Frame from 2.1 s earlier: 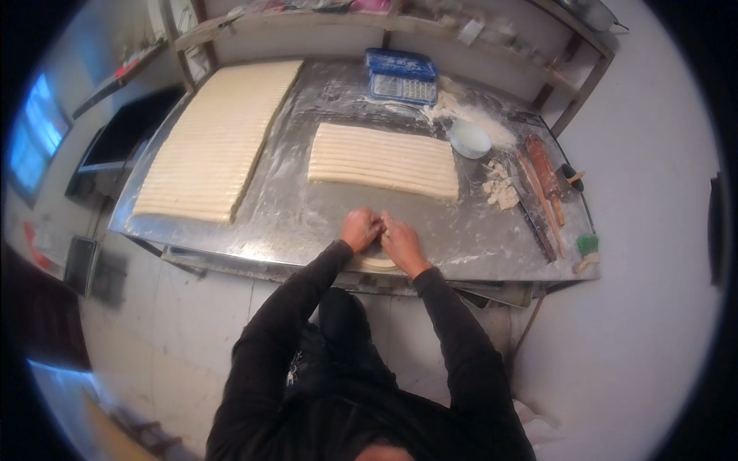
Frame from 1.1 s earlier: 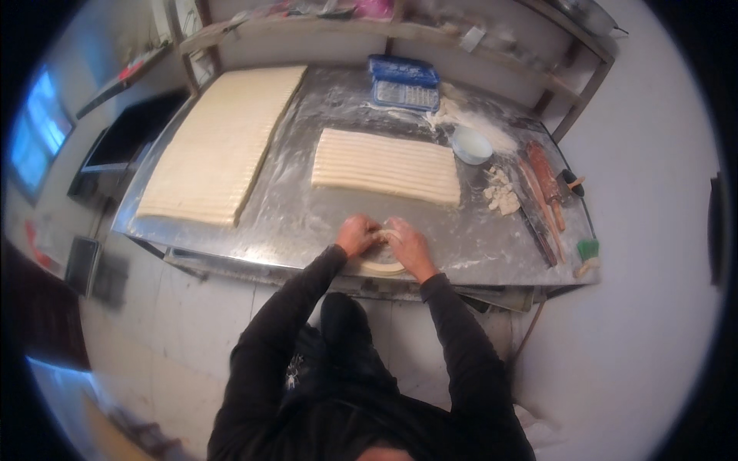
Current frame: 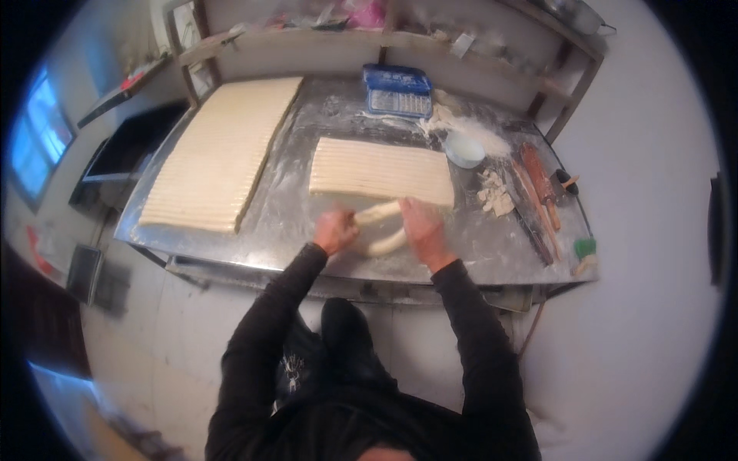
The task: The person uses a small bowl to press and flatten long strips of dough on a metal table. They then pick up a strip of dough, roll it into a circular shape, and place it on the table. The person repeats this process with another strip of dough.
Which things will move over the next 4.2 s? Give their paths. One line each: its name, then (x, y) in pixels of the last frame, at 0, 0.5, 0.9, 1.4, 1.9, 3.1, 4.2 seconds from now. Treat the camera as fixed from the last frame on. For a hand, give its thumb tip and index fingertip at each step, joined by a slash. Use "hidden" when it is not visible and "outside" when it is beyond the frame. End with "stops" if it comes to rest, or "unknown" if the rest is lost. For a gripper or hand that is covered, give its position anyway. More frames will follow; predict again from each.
pale dough strip ring: (387, 244) (366, 221) (368, 221) (367, 221) (369, 221) (373, 222) (371, 268)
left hand: (353, 229)/(350, 218) (357, 269)/(359, 255) (357, 268)/(361, 258) (359, 272)/(362, 260) (363, 273)/(367, 260) (346, 259)/(349, 242) (374, 221)/(370, 222)
right hand: (408, 220)/(403, 203) (378, 271)/(379, 252) (365, 272)/(366, 258) (363, 267)/(363, 260) (366, 268)/(365, 258) (354, 273)/(356, 261) (387, 233)/(384, 231)

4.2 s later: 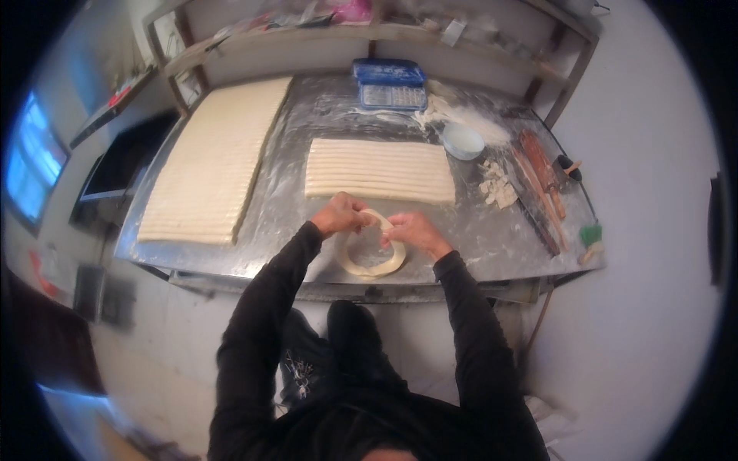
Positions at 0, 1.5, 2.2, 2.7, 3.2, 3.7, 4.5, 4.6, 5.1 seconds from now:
pale dough strip ring: (372, 271) (355, 260) (367, 219) (343, 250) (371, 263) (385, 280) stops
left hand: (372, 223)/(369, 224) (357, 209)/(355, 213) (374, 226)/(368, 225) (373, 231)/(369, 231) (365, 202)/(361, 211) (372, 231)/(366, 222) (364, 239)/(356, 231) (362, 240)/(355, 236) (361, 234)/(353, 235)
right hand: (387, 234)/(383, 232) (378, 237)/(373, 234) (377, 240)/(374, 217) (369, 240)/(367, 212) (392, 228)/(385, 214) (395, 234)/(399, 216) (374, 233)/(368, 220) (373, 234)/(365, 220) (374, 232)/(360, 217)

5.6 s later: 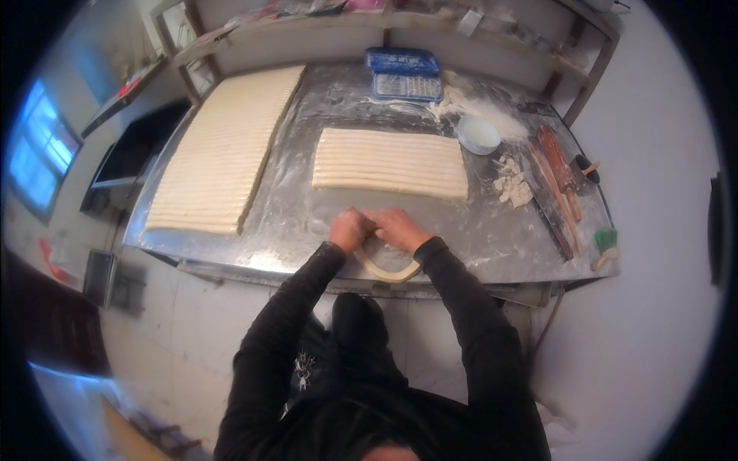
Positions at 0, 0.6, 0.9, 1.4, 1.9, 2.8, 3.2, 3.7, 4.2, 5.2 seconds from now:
pale dough strip ring: (390, 275) (392, 276) (393, 276) (396, 275) (371, 185) (372, 211) (369, 211) (371, 213) stops
left hand: (369, 226)/(365, 226) (374, 232)/(366, 228) (368, 240)/(357, 234) (369, 237)/(359, 229) (349, 241)/(352, 223) (353, 274)/(359, 257) (348, 272)/(353, 253) (340, 230)/(334, 223) (354, 226)/(351, 218) (360, 223)/(358, 209)
right hand: (378, 229)/(365, 213) (378, 225)/(372, 219) (401, 229)/(405, 221) (405, 223)/(404, 209) (409, 236)/(399, 215) (368, 271)/(365, 259) (362, 272)/(361, 256) (336, 263)/(342, 246) (391, 229)/(389, 206) (400, 231)/(402, 208)

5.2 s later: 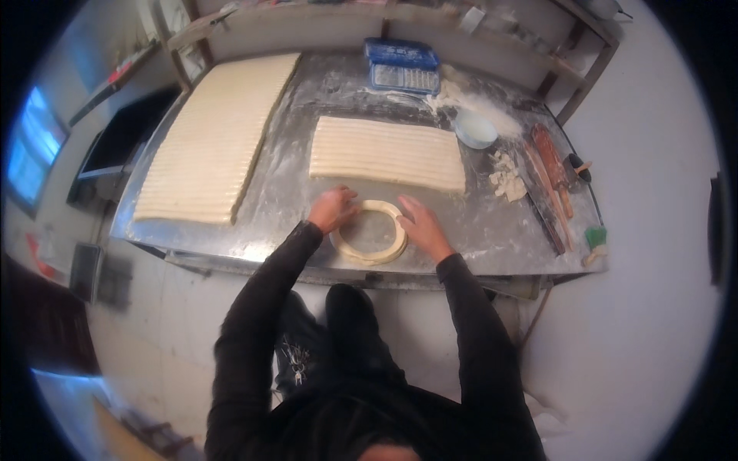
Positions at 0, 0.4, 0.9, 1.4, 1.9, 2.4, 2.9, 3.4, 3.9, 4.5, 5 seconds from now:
pale dough strip ring: (375, 205) (369, 206) (369, 206) (367, 207) (373, 206) (371, 214) (495, 213) (507, 219) stops
pale dough strip ring: (387, 179) (387, 179) (387, 179) (387, 179) (387, 179) (387, 179) (387, 179) (389, 179) (385, 181) (364, 215) (352, 222)
left hand: (359, 213)/(356, 199) (364, 265)/(368, 253) (362, 264)/(367, 248) (356, 267)/(358, 246) (350, 217)/(343, 211) (338, 223)/(343, 220) (468, 208)/(473, 205) (436, 195)/(440, 186) (410, 192)/(410, 187) (316, 220)/(312, 218) (348, 228)/(345, 224)
right hand: (398, 223)/(401, 199) (392, 263)/(390, 247) (377, 267)/(375, 247) (375, 263)/(378, 240) (391, 221)/(403, 206) (396, 222)/(388, 220) (511, 225)/(505, 217) (466, 202)/(467, 188) (442, 202)/(446, 195) (423, 222)/(425, 218) (389, 231)/(388, 222)

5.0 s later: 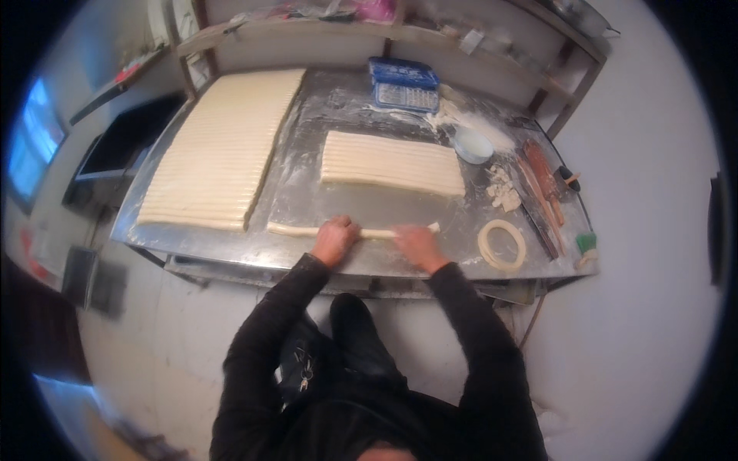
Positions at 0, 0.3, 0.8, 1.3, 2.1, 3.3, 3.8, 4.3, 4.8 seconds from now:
pale dough strip ring: (362, 233) (361, 236) (382, 238) (368, 235) (371, 207) stops
left hand: (359, 237)/(356, 234) (390, 244)/(387, 239) (377, 242)/(375, 237) (309, 238)/(306, 233) (308, 237)/(304, 227) (366, 264)/(370, 253) (363, 265)/(369, 251) (367, 255)/(366, 251) (370, 257)/(369, 254)
right hand: (398, 241)/(396, 233) (426, 245)/(428, 237) (442, 247)/(443, 243) (444, 243)/(442, 237) (438, 246)/(438, 236) (381, 265)/(381, 257) (381, 262)/(382, 251) (381, 257)/(382, 254) (381, 251)/(377, 249)

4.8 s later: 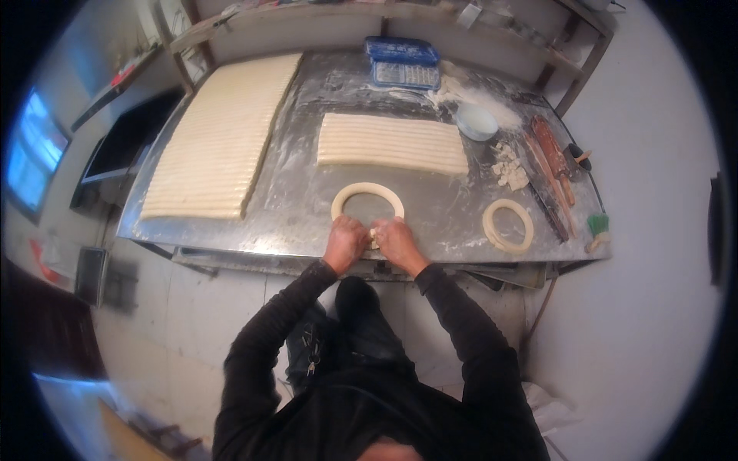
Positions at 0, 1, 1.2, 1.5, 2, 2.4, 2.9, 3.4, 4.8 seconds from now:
pale dough strip ring: (368, 188) (371, 188) (368, 187) (367, 188) (370, 187) (368, 188) (368, 188) (368, 188) (380, 248)
left hand: (367, 239)/(365, 236) (376, 239)/(376, 233) (370, 245)/(370, 237) (372, 245)/(372, 236) (373, 245)/(375, 236) (363, 243)/(367, 237) (360, 244)/(364, 235) (350, 222)/(344, 210) (371, 200)/(369, 195)
right hand: (378, 233)/(374, 230) (384, 239)/(385, 232) (377, 242)/(378, 236) (374, 239)/(377, 231) (383, 242)/(383, 240) (379, 241)/(379, 241) (374, 241)/(373, 240) (381, 222)/(387, 207) (389, 200)/(391, 191)

